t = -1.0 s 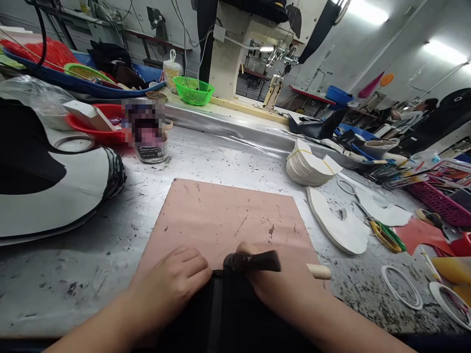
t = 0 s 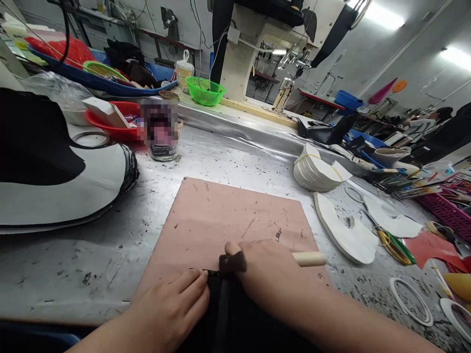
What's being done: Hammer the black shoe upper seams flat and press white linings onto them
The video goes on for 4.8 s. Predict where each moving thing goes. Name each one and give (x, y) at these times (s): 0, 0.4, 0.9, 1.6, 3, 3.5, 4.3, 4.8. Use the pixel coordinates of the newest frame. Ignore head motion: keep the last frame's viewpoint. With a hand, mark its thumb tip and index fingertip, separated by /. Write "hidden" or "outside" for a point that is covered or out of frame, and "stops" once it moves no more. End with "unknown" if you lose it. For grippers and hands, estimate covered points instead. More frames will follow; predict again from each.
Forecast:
wooden-handled hammer: (259, 262) (251, 258) (239, 253) (272, 267) (370, 293) stops
black shoe upper: (234, 318) (233, 321) (233, 327) (239, 327) (282, 242) (278, 227) (272, 203) (272, 203)
white shoe lining: (346, 234) (346, 234) (346, 234) (346, 234) (346, 234) (346, 234) (341, 213) (449, 218)
left hand: (191, 302)/(212, 294) (191, 305)/(210, 298) (195, 308)/(211, 308) (198, 299)/(207, 305) (291, 164)/(276, 159) unknown
right hand: (243, 261)/(233, 265) (235, 258)/(228, 264) (223, 258)/(213, 258) (248, 270)/(241, 276) (348, 286)/(345, 260) (346, 237)/(343, 231) (346, 221)/(350, 224) outside

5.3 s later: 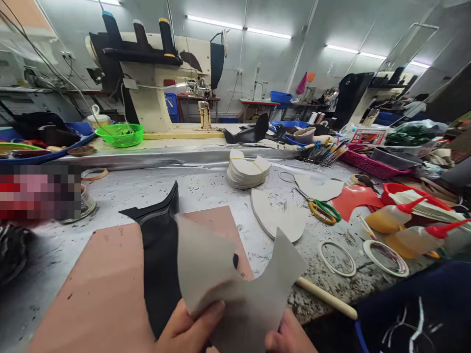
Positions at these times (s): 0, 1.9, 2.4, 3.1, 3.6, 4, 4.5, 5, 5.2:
black shoe upper: (162, 255) (169, 255) (167, 257) (177, 229) (174, 233) (177, 229) (174, 226) stops
white shoe lining: (235, 289) (199, 288) (191, 297) (193, 316) (190, 318) (188, 318) (185, 316) stops
left hand: (217, 290)/(223, 282) (200, 324)/(223, 291) (203, 325)/(218, 294) (179, 308)/(189, 276) (163, 285)/(166, 257) (150, 273)/(147, 244) (152, 276)/(145, 242) (148, 281)/(136, 240) (149, 283)/(138, 239)
right hand: (265, 332)/(239, 300) (228, 256)/(221, 247) (206, 274)/(186, 258) (159, 266)/(162, 259) (168, 257)/(164, 257) (156, 266)/(150, 257) (152, 256)/(153, 250) (144, 258)/(146, 251) (147, 259)/(149, 252)

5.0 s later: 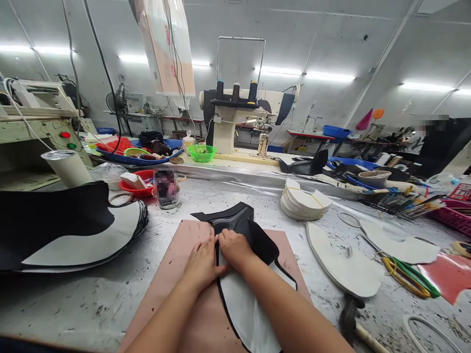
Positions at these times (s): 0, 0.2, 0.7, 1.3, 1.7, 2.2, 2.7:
black shoe upper: (239, 227) (240, 227) (240, 229) (239, 236) (249, 249) (251, 256) (249, 247)
white shoe lining: (249, 309) (249, 309) (250, 308) (249, 309) (258, 302) (259, 296) (269, 298)
left hand: (222, 265)/(217, 229) (224, 266)/(219, 229) (224, 267)/(220, 231) (220, 265)/(219, 236) (232, 283)/(229, 238) (264, 337)/(281, 322) (263, 302)/(269, 281)
right hand: (219, 246)/(220, 241) (221, 247)/(222, 242) (225, 251)/(226, 248) (234, 279)/(226, 269) (281, 332)/(274, 314) (338, 256)/(321, 250) (338, 348)/(319, 341)

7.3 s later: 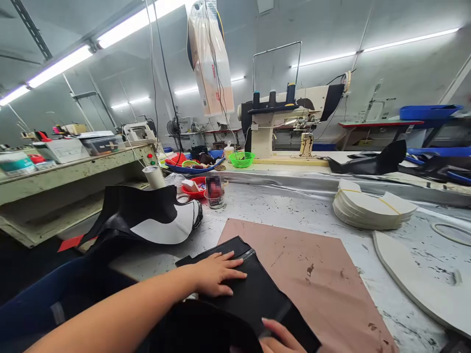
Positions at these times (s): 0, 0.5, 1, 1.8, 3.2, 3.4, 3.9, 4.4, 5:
wooden-handled hammer: hidden hidden outside outside (460, 352) outside outside (444, 338) (393, 335)
black shoe upper: (239, 304) (372, 351) outside outside outside outside outside outside (316, 336)
left hand: (232, 297)/(247, 277) outside/(312, 341) outside/(336, 334) (360, 313)/(373, 332) (357, 306)/(364, 323) (361, 309)/(368, 328) (349, 305)/(358, 324) (340, 330)/(357, 336) (282, 286)/(290, 290)

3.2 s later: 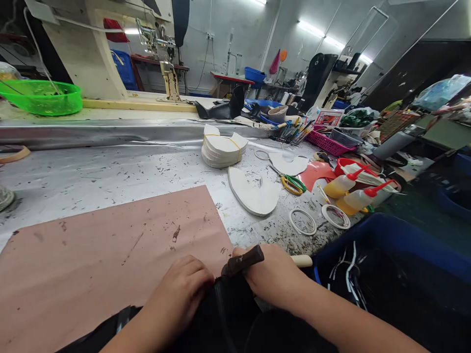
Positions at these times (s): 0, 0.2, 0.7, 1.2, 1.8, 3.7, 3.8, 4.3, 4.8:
wooden-handled hammer: (259, 261) (264, 256) (263, 269) (252, 263) (227, 289) (170, 315) (162, 318) (154, 327) (148, 322)
black shoe upper: (232, 319) (230, 320) (225, 326) (222, 331) outside outside outside outside outside
left hand: (206, 277)/(213, 288) (207, 282)/(215, 292) (199, 283)/(208, 295) (188, 329)/(206, 312) (120, 329)/(136, 319) outside outside outside outside
right hand: (246, 266)/(241, 269) (246, 262)/(238, 264) (241, 267)/(232, 272) (229, 273)/(224, 278) (218, 296)/(213, 303) (158, 313)/(150, 327) (154, 318)/(147, 330) (149, 321)/(139, 332) (144, 321)/(133, 337)

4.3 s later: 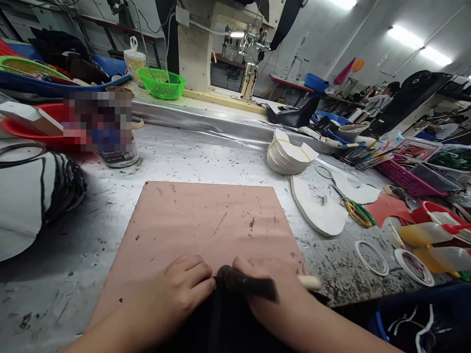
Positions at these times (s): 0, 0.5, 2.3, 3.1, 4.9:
wooden-handled hammer: (262, 284) (260, 278) (239, 268) (226, 267) (375, 284)
black shoe upper: (232, 324) (227, 326) (221, 333) (231, 335) hidden
left hand: (208, 288)/(217, 294) (198, 282)/(208, 294) (180, 315)/(199, 311) (170, 336)/(192, 318) unknown
right hand: (250, 278)/(242, 283) (248, 276)/(241, 285) (220, 274)/(215, 281) (210, 270)/(204, 278) (354, 262)/(344, 248)

